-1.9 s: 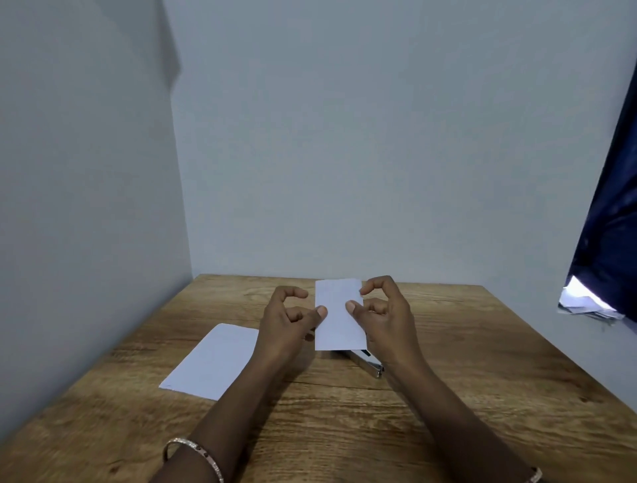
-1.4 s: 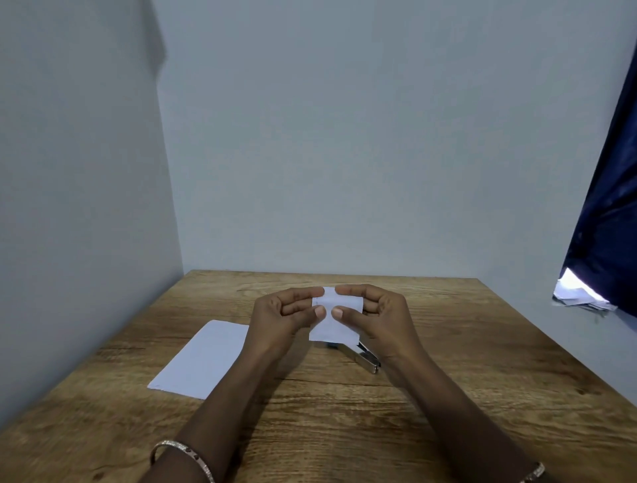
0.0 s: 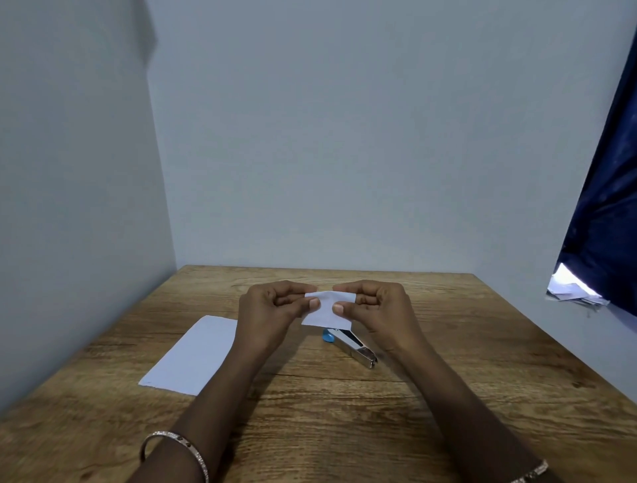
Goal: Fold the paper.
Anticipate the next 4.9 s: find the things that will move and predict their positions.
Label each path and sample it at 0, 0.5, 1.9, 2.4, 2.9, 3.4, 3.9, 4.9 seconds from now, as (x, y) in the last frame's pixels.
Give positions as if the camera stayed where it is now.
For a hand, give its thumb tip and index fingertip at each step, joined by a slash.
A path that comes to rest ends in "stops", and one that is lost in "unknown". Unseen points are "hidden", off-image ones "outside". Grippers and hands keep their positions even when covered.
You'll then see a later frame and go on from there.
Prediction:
small folded white paper: (328, 310) (327, 313) (335, 309) (332, 311) (336, 309) (335, 316) (332, 322) (333, 307)
left hand: (315, 300)/(312, 288) (314, 298)/(314, 295) (322, 304)/(317, 309) (314, 295)/(313, 305) (306, 289)/(314, 291) (310, 294)/(314, 299) (324, 300)/(323, 311) (307, 283)/(303, 291)
right hand: (336, 307)/(336, 291) (334, 303)/(334, 298) (346, 292)/(344, 297) (342, 295)/(341, 300) (346, 292)/(345, 300) (343, 297)/(343, 305) (327, 299)/(329, 307) (347, 297)/(346, 295)

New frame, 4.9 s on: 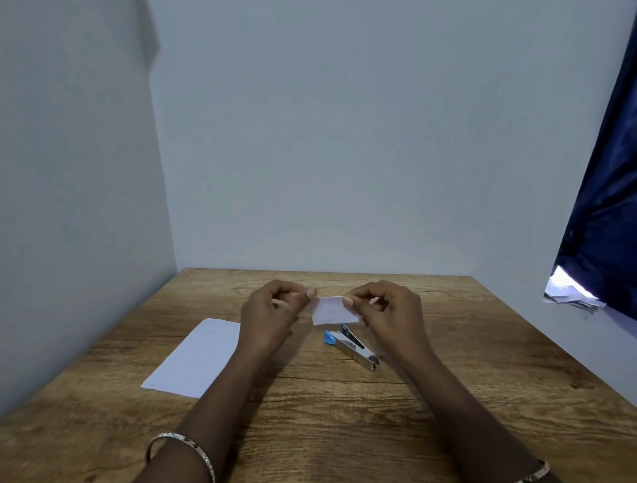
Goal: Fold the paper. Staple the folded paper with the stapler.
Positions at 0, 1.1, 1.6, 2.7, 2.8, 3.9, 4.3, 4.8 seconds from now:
small folded white paper: (334, 310) (311, 288) (319, 282) (320, 282) (317, 280) (323, 284) (326, 287) (315, 284)
metal stapler with blue tip: (352, 348) (336, 317) (333, 324) (333, 320) (334, 319) (340, 321) (342, 323) (341, 317)
left hand: (309, 286)/(305, 294) (301, 293)/(301, 309) (309, 293)/(307, 307) (309, 293)/(298, 314) (306, 291)/(295, 312) (317, 299)/(312, 304) (318, 303)/(314, 309) (308, 298)/(308, 291)
right hand: (348, 300)/(347, 297) (331, 322)/(335, 311) (327, 311)/(324, 301) (328, 305)/(319, 308) (332, 301)/(322, 302) (332, 309)/(327, 306) (332, 309)/(328, 309) (332, 297)/(325, 302)

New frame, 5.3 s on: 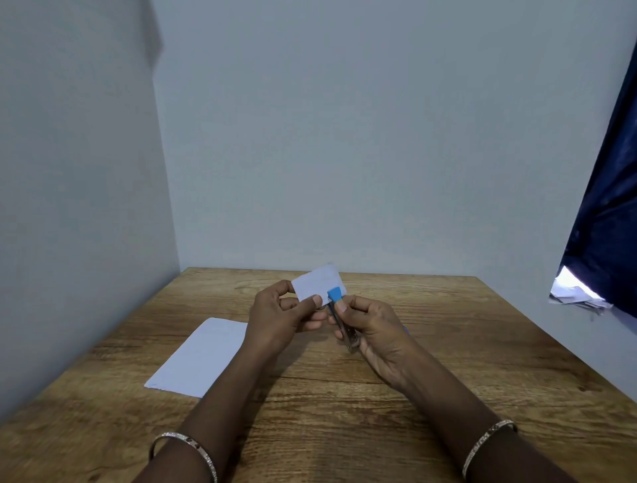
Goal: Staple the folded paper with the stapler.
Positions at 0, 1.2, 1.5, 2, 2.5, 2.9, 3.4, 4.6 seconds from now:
small folded white paper: (318, 285) (306, 282) (306, 281) (318, 300) (331, 311) (326, 310) (323, 310) (324, 327)
metal stapler with blue tip: (342, 320) (347, 308) (347, 326) (354, 343) (354, 343) (354, 343) (354, 343) hidden
left hand: (319, 297)/(313, 290) (304, 292)/(275, 261) (302, 290)/(309, 283) (306, 284)/(311, 304) (315, 289)/(313, 323) (317, 294)/(323, 301) (323, 293)/(319, 305) (275, 291)/(288, 298)
right hand: (335, 305)/(325, 305) (338, 308)/(347, 299) (340, 328)/(347, 307) (327, 312)/(349, 275) (342, 297)/(339, 299) (338, 295)/(337, 307) (335, 300)/(336, 304) (326, 330)/(322, 328)

